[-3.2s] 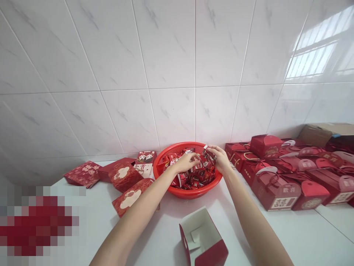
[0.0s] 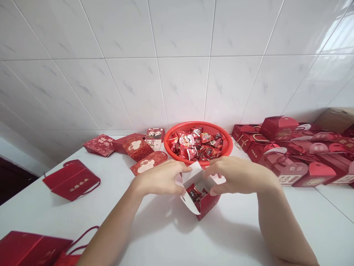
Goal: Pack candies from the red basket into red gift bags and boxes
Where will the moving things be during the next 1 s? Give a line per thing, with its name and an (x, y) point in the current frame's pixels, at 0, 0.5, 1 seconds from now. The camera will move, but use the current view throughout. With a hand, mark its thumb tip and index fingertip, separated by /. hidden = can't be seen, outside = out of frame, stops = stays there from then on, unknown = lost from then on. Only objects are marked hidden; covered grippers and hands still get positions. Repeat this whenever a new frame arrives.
right hand: (211, 188)/(211, 187) (211, 182)/(211, 176) (204, 198)/(199, 194)

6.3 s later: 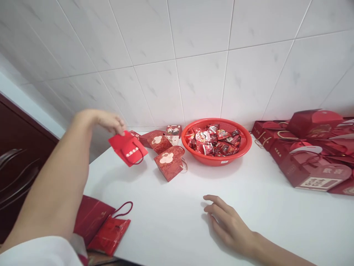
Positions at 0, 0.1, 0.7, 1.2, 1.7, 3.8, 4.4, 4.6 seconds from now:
red gift box with cord handles: (128, 149) (138, 141) (237, 192) (228, 194) (225, 190) (213, 183) stops
handful of wrapped candies: hidden hidden hidden hidden hidden (215, 147) (216, 140) (216, 140)
left hand: (155, 126)/(146, 129) (159, 122)/(151, 125) (218, 181)/(214, 192) (226, 194)/(225, 191) (219, 190)/(226, 169) (209, 150)/(212, 150) (214, 149)/(216, 134) (214, 144)/(218, 138)
right hand: (215, 216)/(206, 215) (215, 213)/(206, 213) (241, 178)/(235, 167) (235, 191)/(230, 194) (237, 204)/(231, 208) (225, 155)/(216, 146) (216, 139)/(216, 137) (217, 133)/(220, 135)

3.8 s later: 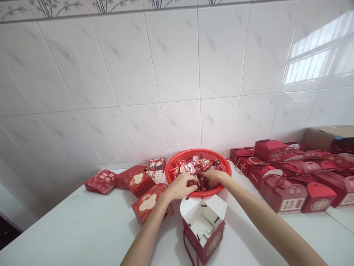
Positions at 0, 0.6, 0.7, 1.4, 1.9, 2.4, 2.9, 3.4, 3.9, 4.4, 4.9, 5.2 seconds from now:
handful of wrapped candies: (201, 180) (200, 172) (200, 171) (199, 171) (202, 170) (202, 175) (199, 177) (201, 173) stops
left hand: (196, 185)/(199, 184) (201, 182)/(201, 166) (200, 178)/(203, 170) (203, 177)/(201, 171) (196, 179)/(199, 168) (194, 173)/(196, 168) (196, 176)/(198, 172) (203, 176)/(201, 170) (202, 175)/(196, 181) (198, 175)/(199, 174) stops
right hand: (212, 188)/(202, 178) (202, 172)/(201, 169) (202, 166)/(204, 167) (200, 170)/(198, 168) (208, 157)/(207, 155) (205, 172)/(207, 173) (210, 181)/(207, 176) (203, 166)/(205, 162) (200, 168)/(198, 163) (208, 164)/(209, 159) (210, 175)/(206, 172) (210, 177)/(207, 173)

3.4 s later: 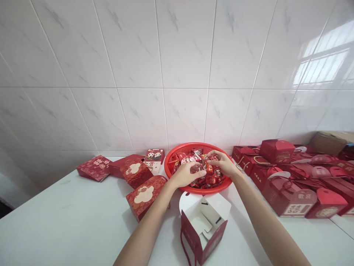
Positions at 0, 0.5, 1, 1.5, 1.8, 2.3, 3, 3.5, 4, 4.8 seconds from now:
red gift box with cord handles: (204, 226) (204, 226) (204, 226) (204, 226) (204, 226) (204, 226) (204, 226) (204, 230) (208, 243) (211, 245)
handful of wrapped candies: (206, 170) (207, 170) (209, 170) (207, 171) (207, 171) (220, 177) (210, 213) (209, 241) (209, 241) hidden
left hand: (205, 172)/(202, 166) (204, 172)/(198, 177) (200, 171)/(200, 170) (200, 172)/(201, 171) (200, 173)/(201, 172) (203, 175)/(201, 174) (193, 200)/(187, 207) (186, 227)/(188, 201) (186, 253)/(198, 215) (207, 242)/(200, 234)
right hand: (206, 162)/(208, 158) (203, 164)/(201, 158) (211, 160)/(212, 155) (212, 172)/(208, 168) (212, 174)/(209, 169) (210, 179)/(205, 172) (199, 204)/(202, 200) (221, 210)/(223, 199) (222, 231)/(217, 219) (220, 242)/(219, 231)

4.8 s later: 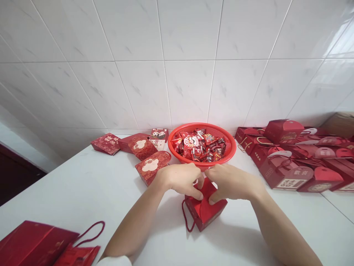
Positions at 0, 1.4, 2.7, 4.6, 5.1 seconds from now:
red gift box with cord handles: (205, 204) (211, 201) (230, 194) hidden hidden
left hand: (201, 201)/(196, 195) (217, 196)/(206, 186) (236, 182)/(238, 159) (223, 176)/(230, 167) (175, 155)/(180, 152)
right hand: (213, 202)/(213, 194) (217, 196)/(215, 193) (240, 169)/(231, 163) (267, 176)/(263, 172) unknown

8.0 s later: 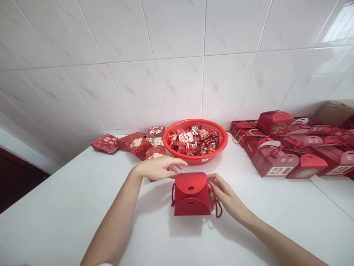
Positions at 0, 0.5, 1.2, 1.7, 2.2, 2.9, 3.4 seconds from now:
red gift box with gold emblem and lettering: (191, 194) (174, 221) (178, 193) (177, 195) (183, 199) (192, 205) (192, 200)
flat red packet: (165, 213) (198, 187) (198, 187) (198, 187) (198, 187) hidden hidden
left hand: (179, 175)/(187, 167) (179, 216)/(186, 191) (185, 164)/(183, 169) (181, 173)/(179, 176) (186, 171)/(184, 169) (186, 172)/(184, 175) (186, 166)/(187, 170)
right hand: (208, 180)/(205, 183) (184, 240)/(182, 195) (193, 168)/(194, 168) (185, 192)/(180, 185) (181, 208)/(176, 182) (184, 189)/(192, 192) (194, 193)/(201, 182)

